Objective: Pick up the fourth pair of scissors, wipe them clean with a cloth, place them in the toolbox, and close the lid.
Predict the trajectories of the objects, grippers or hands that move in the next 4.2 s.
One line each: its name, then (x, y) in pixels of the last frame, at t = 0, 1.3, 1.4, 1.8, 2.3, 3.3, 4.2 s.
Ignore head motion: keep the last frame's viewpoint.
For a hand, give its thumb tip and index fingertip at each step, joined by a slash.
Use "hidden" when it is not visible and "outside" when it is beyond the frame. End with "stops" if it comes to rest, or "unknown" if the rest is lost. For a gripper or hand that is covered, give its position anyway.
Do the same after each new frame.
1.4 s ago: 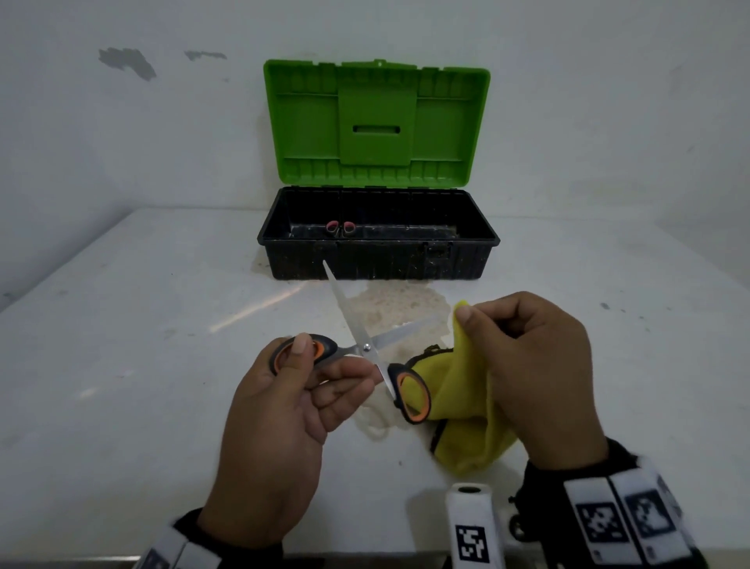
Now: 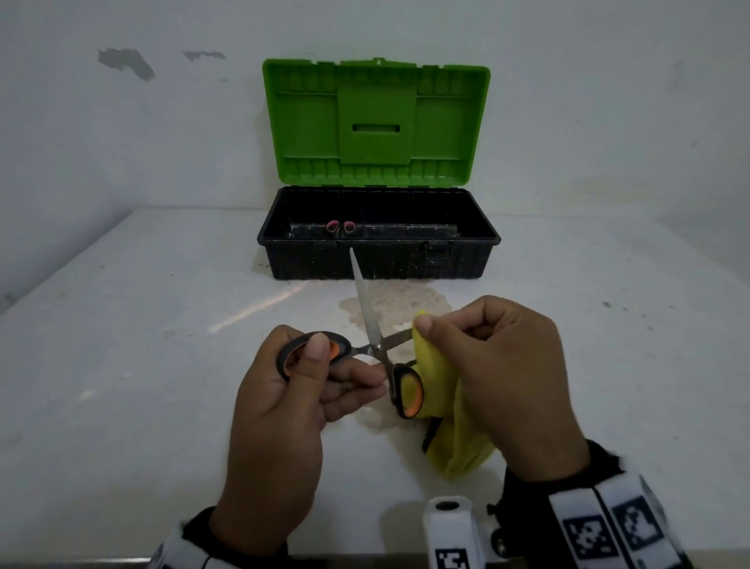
black and orange scissors: (376, 350) (381, 344) (386, 344) (379, 336) (377, 342) (374, 345) (361, 361)
yellow cloth with dark edging: (448, 399) (458, 409) (455, 422) (463, 396) (468, 395) (456, 409) (500, 416)
left hand: (320, 337)/(338, 360) (318, 331)/(349, 343) (321, 329)/(353, 340) (314, 323)/(347, 337) (317, 324)/(347, 338) (312, 316)/(338, 336) (321, 301)/(350, 330)
right hand: (422, 314)/(439, 334) (426, 325)/(441, 337) (413, 334)/(425, 346) (441, 311)/(454, 322) (440, 315)/(453, 325) (422, 323)/(435, 340) (505, 335)/(506, 342)

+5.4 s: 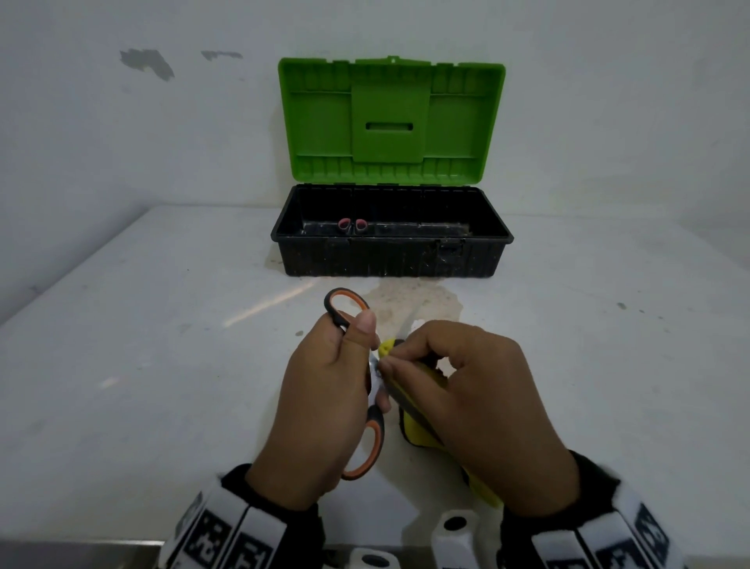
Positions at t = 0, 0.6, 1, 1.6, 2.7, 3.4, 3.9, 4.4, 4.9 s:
black and orange scissors: (377, 370) (383, 375) (386, 381) (384, 391) (387, 379) (390, 377) (387, 373) (388, 380) (392, 379)
yellow cloth with dark edging: (428, 422) (431, 423) (445, 419) (455, 416) (445, 419) (451, 414) (444, 421) (457, 409) (439, 425)
left hand: (362, 307)/(380, 345) (367, 312)/(384, 350) (371, 320)/(386, 353) (375, 333)/(389, 363) (376, 312)/(395, 356) (378, 309)/(397, 352) (375, 305)/(396, 347) (379, 310)/(396, 351) (385, 314)/(396, 353)
right hand: (388, 362)/(390, 366) (391, 354)/(395, 365) (403, 342)/(421, 360) (418, 335)/(434, 350) (416, 347)/(416, 348) (423, 342)/(424, 349) (412, 347)/(414, 353) (432, 316)/(437, 330) (410, 346)/(417, 360)

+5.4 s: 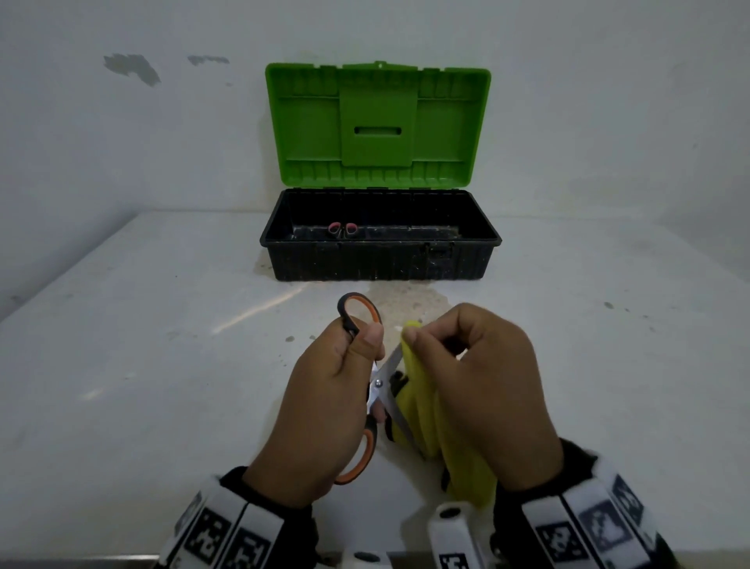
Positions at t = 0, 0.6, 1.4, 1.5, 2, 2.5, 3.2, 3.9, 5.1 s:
black and orange scissors: (379, 384) (370, 388) (371, 386) (376, 385) (368, 378) (414, 330) (412, 321) (392, 345) (391, 348)
yellow cloth with dark edging: (436, 415) (462, 395) (423, 441) (428, 435) (466, 399) (468, 418) (469, 423) (473, 452) (438, 403)
left hand: (369, 323)/(383, 355) (363, 325)/(373, 363) (368, 321)/(377, 366) (368, 320)/(382, 364) (358, 312)/(373, 350) (421, 338)/(401, 328) (354, 317)/(327, 312) (363, 344)/(360, 353) (370, 347)/(368, 358)
right hand: (409, 328)/(419, 349) (455, 292)/(464, 309) (379, 357)/(390, 376) (386, 350)/(397, 366) (463, 296)/(469, 312) (445, 289)/(459, 347) (466, 305)/(460, 339) (461, 356)/(451, 378) (406, 328)/(414, 332)

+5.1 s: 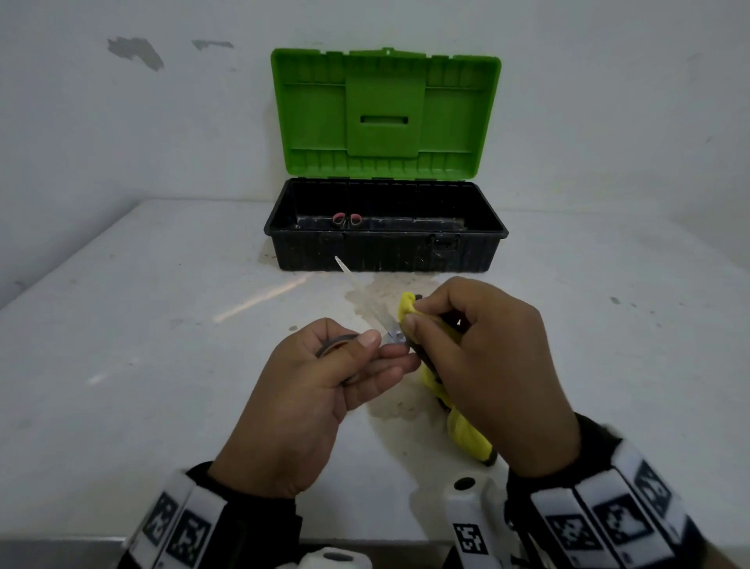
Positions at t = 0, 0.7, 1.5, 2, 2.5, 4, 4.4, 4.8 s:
black and orange scissors: (396, 337) (396, 341) (398, 341) (395, 337) (401, 343) (398, 352) stops
yellow cloth with dark edging: (443, 393) (440, 390) (459, 383) (485, 349) (464, 384) (441, 391) (455, 393) (486, 364)
left hand: (375, 336)/(372, 346) (371, 336)/(373, 355) (363, 339)/(367, 353) (363, 335)/(371, 353) (368, 338)/(387, 335) (374, 350)/(363, 363) (373, 349)/(362, 366) (363, 349)/(349, 367)
right hand: (412, 318)/(419, 321) (409, 318)/(416, 324) (436, 300)/(446, 311) (480, 265)/(490, 275) (440, 306)/(455, 316) (407, 332)/(417, 342) (421, 318)/(435, 332) (479, 284)/(495, 294)

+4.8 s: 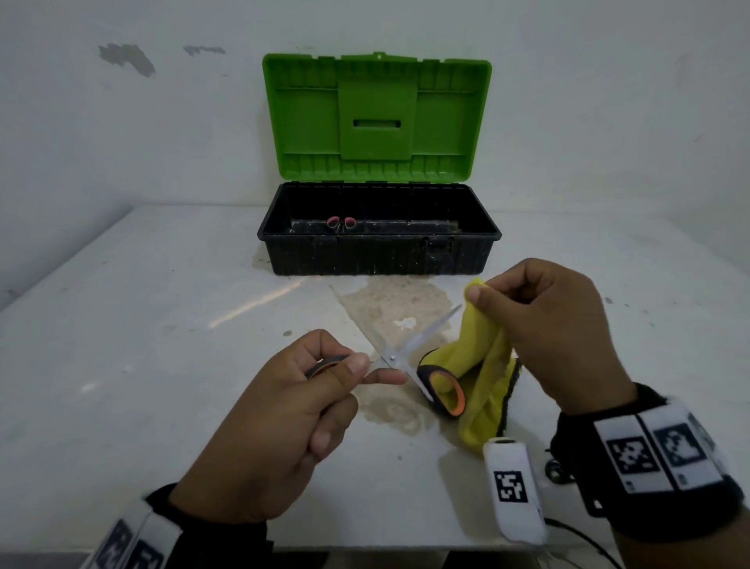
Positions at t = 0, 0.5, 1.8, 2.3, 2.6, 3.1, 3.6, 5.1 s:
black and orange scissors: (393, 358) (393, 346) (394, 356) (347, 342) (355, 388) (355, 401) (368, 399) (358, 397)
yellow cloth with dark edging: (479, 367) (449, 393) (463, 371) (485, 373) (468, 378) (391, 399) (418, 412) (438, 391)
left hand: (356, 354)/(342, 372) (362, 355)/(349, 369) (360, 354)/(351, 367) (295, 299)/(323, 326) (329, 289)/(339, 346) (340, 295)/(346, 346) (343, 300)/(348, 349) (337, 302)/(343, 352)
right hand: (472, 287)/(487, 297) (411, 331)/(420, 338) (455, 290)/(471, 310) (514, 299)/(525, 312) (464, 315)/(483, 324) (367, 373)/(382, 382) (388, 340)/(408, 358) (428, 322)/(448, 338)

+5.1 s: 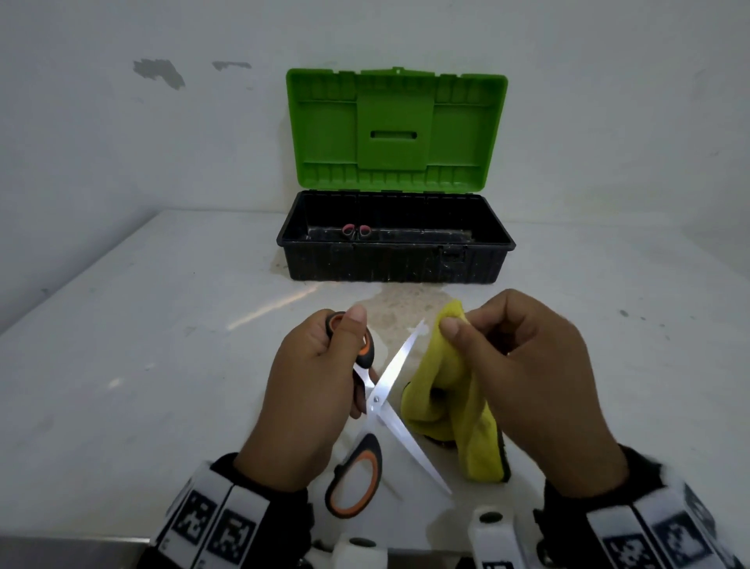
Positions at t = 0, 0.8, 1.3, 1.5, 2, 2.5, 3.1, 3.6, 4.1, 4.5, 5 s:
black and orange scissors: (375, 400) (380, 409) (394, 410) (390, 414) (384, 390) (397, 378) (383, 364) (380, 360) (380, 364) (386, 399) (375, 389)
yellow cloth with dark edging: (454, 397) (436, 419) (450, 398) (454, 381) (446, 405) (451, 393) (416, 390) (416, 393) (438, 374) (447, 351) (409, 390)
left hand: (356, 307)/(361, 356) (366, 312)/(372, 366) (379, 313)/(379, 361) (385, 312)/(381, 362) (370, 309)/(370, 340) (391, 385)/(364, 343) (396, 367)/(373, 353) (387, 359)/(370, 345) (362, 353)/(347, 334) (370, 370)/(360, 336) (359, 362)/(351, 329)
right hand: (445, 329)/(464, 345) (403, 373)/(425, 390) (432, 316)/(450, 334) (456, 303)/(473, 318) (433, 335)/(448, 340) (453, 323)/(468, 325) (403, 340)/(414, 354) (394, 353)/(410, 363) (459, 307)/(475, 328) (500, 279)/(507, 288) (448, 344)/(436, 354)

